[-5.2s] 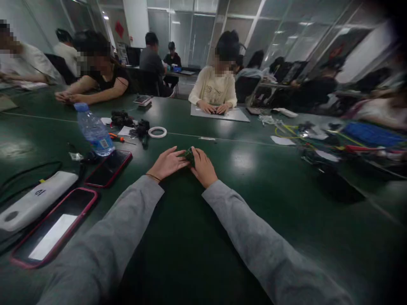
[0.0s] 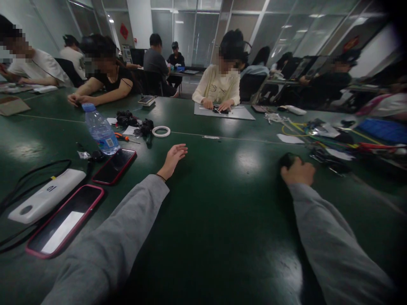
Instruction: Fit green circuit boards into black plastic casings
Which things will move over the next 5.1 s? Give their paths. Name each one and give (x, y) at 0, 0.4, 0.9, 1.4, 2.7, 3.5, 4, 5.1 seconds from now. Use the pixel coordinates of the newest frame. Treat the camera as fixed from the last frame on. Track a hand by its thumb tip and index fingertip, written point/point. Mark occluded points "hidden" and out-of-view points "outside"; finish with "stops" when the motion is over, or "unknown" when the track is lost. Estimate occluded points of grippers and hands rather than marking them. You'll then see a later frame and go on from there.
green circuit board: (288, 160) (182, 173) (194, 166) (203, 163) stops
black plastic casing: (287, 163) (182, 176) (193, 169) (203, 165) stops
left hand: (184, 150)/(185, 146) (181, 144)/(188, 149) (186, 148)/(189, 149) (195, 159)/(195, 153) (199, 161)/(199, 153) stops
right hand: (285, 166)/(298, 160) (186, 187)/(180, 172) (195, 176)/(199, 160) (205, 171)/(209, 160) (202, 169)/(210, 157) (205, 166)/(210, 159) stops

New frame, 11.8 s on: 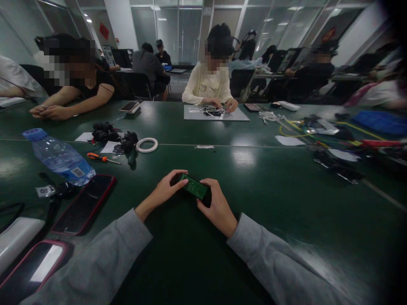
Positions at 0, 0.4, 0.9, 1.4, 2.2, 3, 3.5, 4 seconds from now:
right hand: (201, 201)/(201, 184) (198, 201)/(199, 182) (196, 203)/(197, 182) (196, 202)/(197, 181) (199, 195)/(204, 183) (200, 203)/(198, 187) (192, 208)/(195, 187) (195, 204)/(199, 187)

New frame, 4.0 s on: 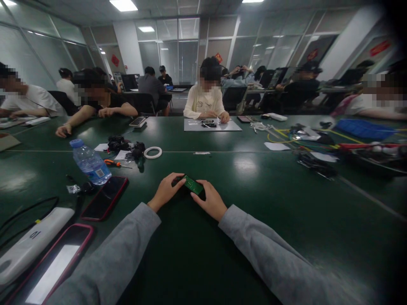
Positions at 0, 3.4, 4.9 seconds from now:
right hand: (193, 195)/(196, 182) (199, 170)/(202, 160) (190, 196)/(187, 179)

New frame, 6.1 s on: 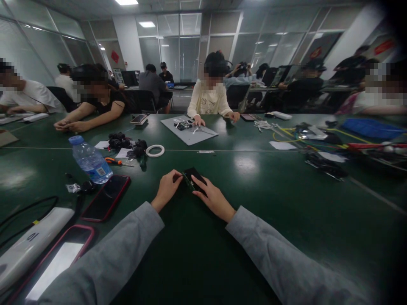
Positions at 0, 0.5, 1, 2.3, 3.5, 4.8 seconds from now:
green circuit board: (188, 181) (187, 178) (185, 179) (176, 166) (175, 166) (193, 187)
black plastic casing: (195, 179) (196, 177) (197, 180) (202, 177) (202, 179) (211, 186)
left hand: (182, 177)/(182, 178) (180, 176)/(180, 176) (193, 192)/(182, 164) (172, 166)/(171, 162) (168, 162)/(175, 162) (204, 198)/(192, 175)
right hand: (195, 192)/(192, 176) (198, 188)/(196, 174) (196, 193)/(197, 173) (203, 182)/(206, 172) (207, 185)/(202, 173) (204, 199)/(197, 183)

